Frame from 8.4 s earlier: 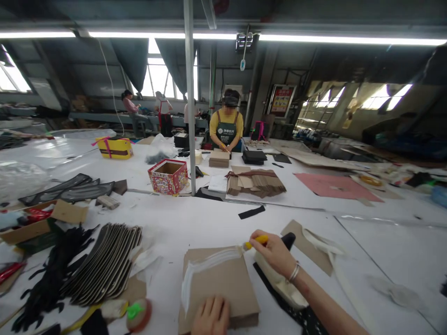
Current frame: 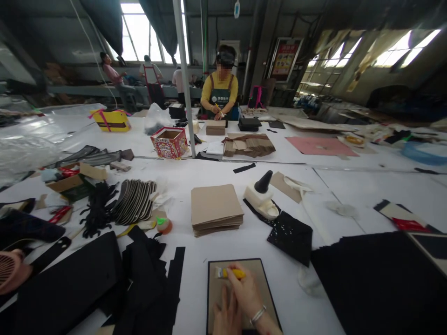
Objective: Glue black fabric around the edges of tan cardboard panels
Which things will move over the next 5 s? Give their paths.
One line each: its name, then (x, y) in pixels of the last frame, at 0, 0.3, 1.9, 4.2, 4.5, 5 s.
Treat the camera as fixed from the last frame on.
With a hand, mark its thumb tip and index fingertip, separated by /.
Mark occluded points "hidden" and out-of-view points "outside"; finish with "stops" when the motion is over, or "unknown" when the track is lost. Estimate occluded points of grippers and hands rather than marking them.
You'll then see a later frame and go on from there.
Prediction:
yellow-handled glue brush: (231, 273) (255, 271) (265, 294) (264, 267) stops
black fabric strip: (176, 276) (176, 276) (177, 288) (235, 270) stops
left hand: (236, 310)/(241, 290) (232, 312)/(240, 291) (163, 286)/(164, 295) unknown
right hand: (229, 269)/(228, 277) (255, 266)/(252, 272) (250, 284)/(256, 307) (260, 271)/(262, 276) stops

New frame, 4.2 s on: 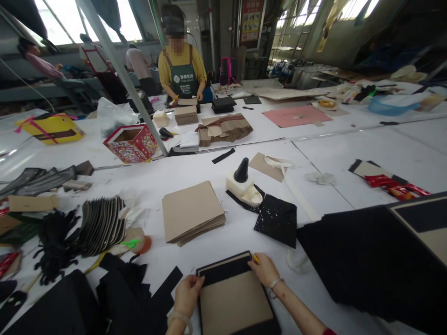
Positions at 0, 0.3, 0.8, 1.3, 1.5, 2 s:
yellow-handled glue brush: (255, 258) (255, 258) (255, 257) (253, 257) (249, 255) (276, 287)
right hand: (251, 263)/(253, 267) (251, 261)/(253, 267) (251, 260)/(252, 267) (251, 260)/(253, 265) (252, 261)/(248, 257) (249, 286)/(228, 268)

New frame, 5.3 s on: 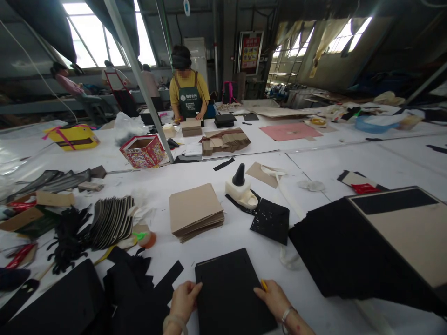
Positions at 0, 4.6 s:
yellow-handled glue brush: (264, 285) (211, 178)
right hand: (256, 289)/(259, 294) (207, 179)/(210, 184)

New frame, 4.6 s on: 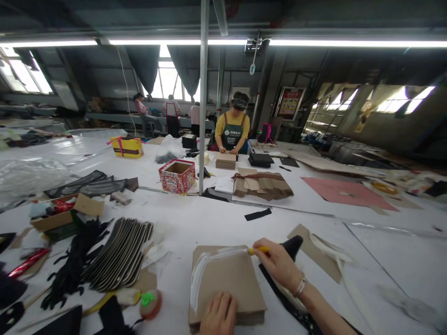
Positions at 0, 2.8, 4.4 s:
yellow-handled glue brush: (260, 250) outside outside
tan cardboard panel: (226, 281) outside outside
right hand: (256, 251)/(256, 257) outside outside

